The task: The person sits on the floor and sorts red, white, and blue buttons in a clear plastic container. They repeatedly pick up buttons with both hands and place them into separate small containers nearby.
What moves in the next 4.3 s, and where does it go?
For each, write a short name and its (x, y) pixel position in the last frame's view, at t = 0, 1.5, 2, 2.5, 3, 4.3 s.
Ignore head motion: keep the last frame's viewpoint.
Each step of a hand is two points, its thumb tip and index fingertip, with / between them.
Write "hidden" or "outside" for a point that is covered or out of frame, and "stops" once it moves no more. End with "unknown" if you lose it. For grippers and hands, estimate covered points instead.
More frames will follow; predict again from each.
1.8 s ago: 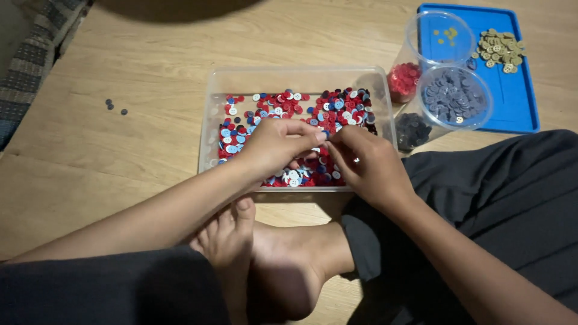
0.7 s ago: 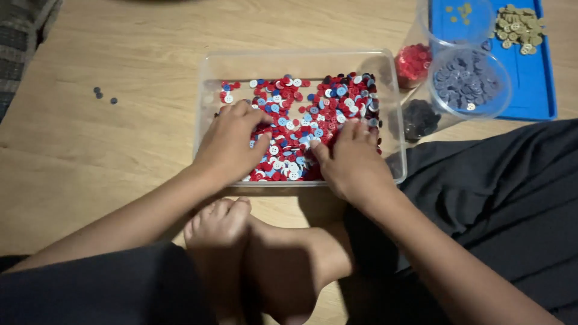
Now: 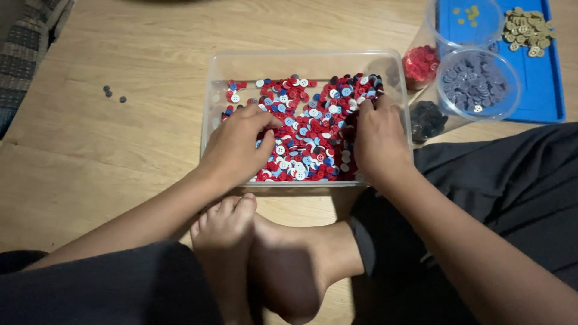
small dark button: hidden (334, 105) (460, 56) hidden hidden hidden
left hand: (268, 134)/(278, 128) (304, 108)/(308, 105) (254, 115)/(264, 105) (231, 139)/(245, 114) (266, 123)/(266, 122) (273, 129)/(287, 114)
right hand: (370, 130)/(371, 116) (341, 107)/(333, 103) (475, 56)/(480, 60) (485, 78)/(508, 59) (336, 135)/(325, 123) (352, 101)/(347, 105)

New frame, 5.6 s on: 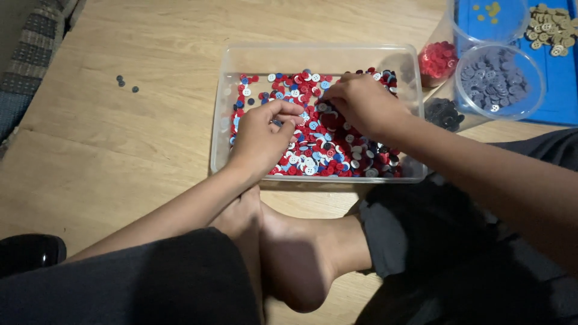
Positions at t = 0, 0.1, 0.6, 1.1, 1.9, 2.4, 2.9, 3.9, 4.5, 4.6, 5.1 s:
left hand: (288, 125)/(304, 112) (289, 124)/(305, 111) (290, 124)/(303, 111) (289, 124)/(303, 111) (243, 130)/(252, 111) (245, 107)/(250, 111) (284, 112)/(287, 84) (226, 113)/(230, 103) (262, 113)/(257, 109) (291, 109)/(287, 104) (333, 132)/(334, 129)
right hand: (334, 99)/(327, 100) (334, 99)/(327, 100) (347, 108)/(342, 106) (341, 105)/(335, 104) (488, 47)/(500, 63) (343, 143)/(344, 132) (337, 138)/(338, 120) (527, 73)/(493, 71) (350, 131)/(345, 122) (343, 130)/(342, 120) (354, 128)/(351, 127)

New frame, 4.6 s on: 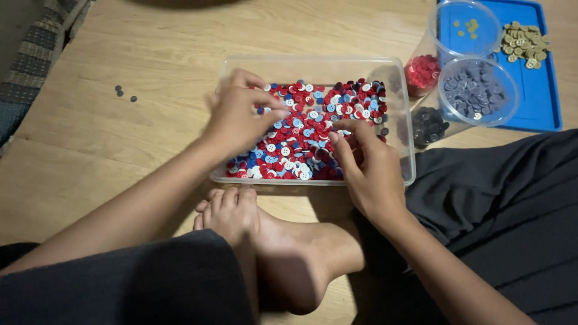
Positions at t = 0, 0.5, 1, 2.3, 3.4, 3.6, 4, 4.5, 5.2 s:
small dark button: hidden hidden hidden hidden hidden hidden hidden (344, 108) (401, 64)
left hand: (285, 117)/(281, 113) (325, 138)/(327, 136) (241, 114)/(245, 117) (335, 154)/(334, 157) (271, 150)/(273, 137) (274, 148)/(273, 134) (271, 148)/(274, 138) stops
right hand: (334, 136)/(334, 127) (345, 134)/(342, 134) (513, 91)/(493, 87) (342, 149)/(337, 142) (353, 147)/(341, 133) (340, 144)/(332, 132) (338, 141)/(335, 135) (345, 110)/(339, 110) (406, 71)/(399, 74)

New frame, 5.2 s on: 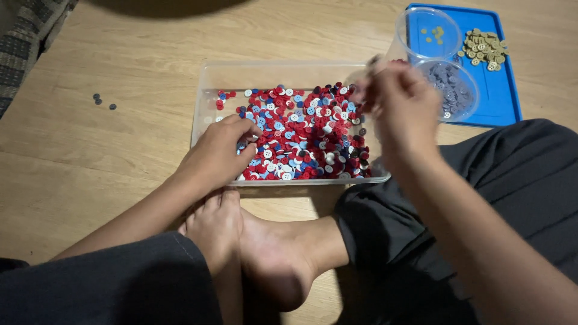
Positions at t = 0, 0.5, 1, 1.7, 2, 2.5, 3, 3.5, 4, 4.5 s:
left hand: (251, 147)/(257, 136) (266, 161)/(266, 149) (265, 163)/(267, 152) (250, 148)/(257, 150) (250, 151)/(257, 151) (250, 149)/(259, 150) (251, 149)/(259, 151) (253, 149)/(259, 149) (287, 189)/(277, 169) (275, 143)/(262, 149)
right hand: (378, 68)/(372, 71) (474, 67)/(474, 69) (316, 149)/(304, 135) (302, 141)/(292, 143) (297, 148)/(290, 151) (290, 153)/(289, 156) (286, 154)/(286, 156) (302, 121)/(299, 128) (457, 50)/(445, 53) (469, 59)/(472, 69)

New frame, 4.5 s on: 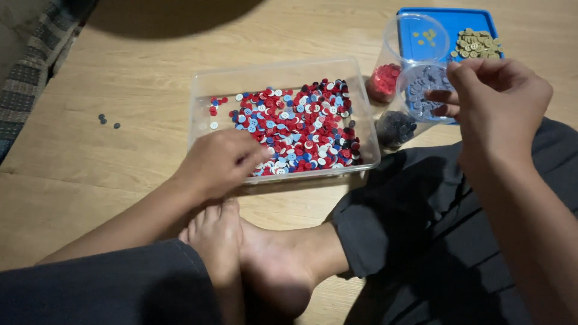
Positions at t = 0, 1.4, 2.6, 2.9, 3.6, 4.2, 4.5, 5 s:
glossy black button: hidden hidden hidden (340, 77) (443, 81) hidden hidden hidden
left hand: (269, 153)/(258, 160) (250, 151)/(251, 149) (249, 150)/(247, 157) (249, 150)/(249, 157) (246, 149)/(252, 150) stops
right hand: (452, 63)/(456, 72) (344, 143)/(348, 146) (337, 146)/(334, 151) (346, 84)/(339, 89) (437, 86)/(444, 88) (414, 101)/(393, 82) (332, 134)/(329, 135) (321, 120)/(320, 120)

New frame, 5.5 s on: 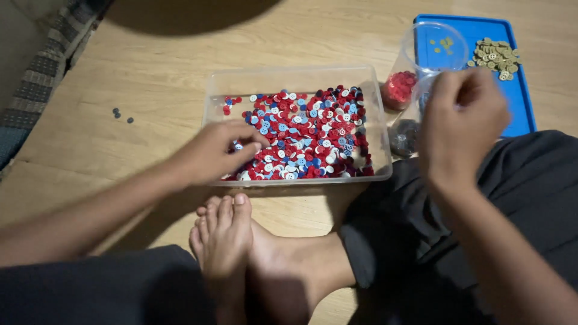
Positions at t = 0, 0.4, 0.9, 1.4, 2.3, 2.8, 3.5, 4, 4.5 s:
left hand: (258, 146)/(267, 144) (222, 155)/(195, 172) (257, 136)/(250, 139) (285, 158)/(285, 118) (284, 157)/(284, 120) (301, 163)/(297, 122) (290, 144)/(287, 129) (282, 120)/(277, 113) (280, 124)/(284, 120)
right hand: (455, 76)/(441, 97) (444, 81)/(433, 112) (287, 162)/(290, 167) (317, 140)/(320, 145) (320, 161)/(319, 134) (331, 155)/(327, 141) (318, 134)/(314, 128) (337, 124)/(337, 114) (301, 121)/(313, 106)

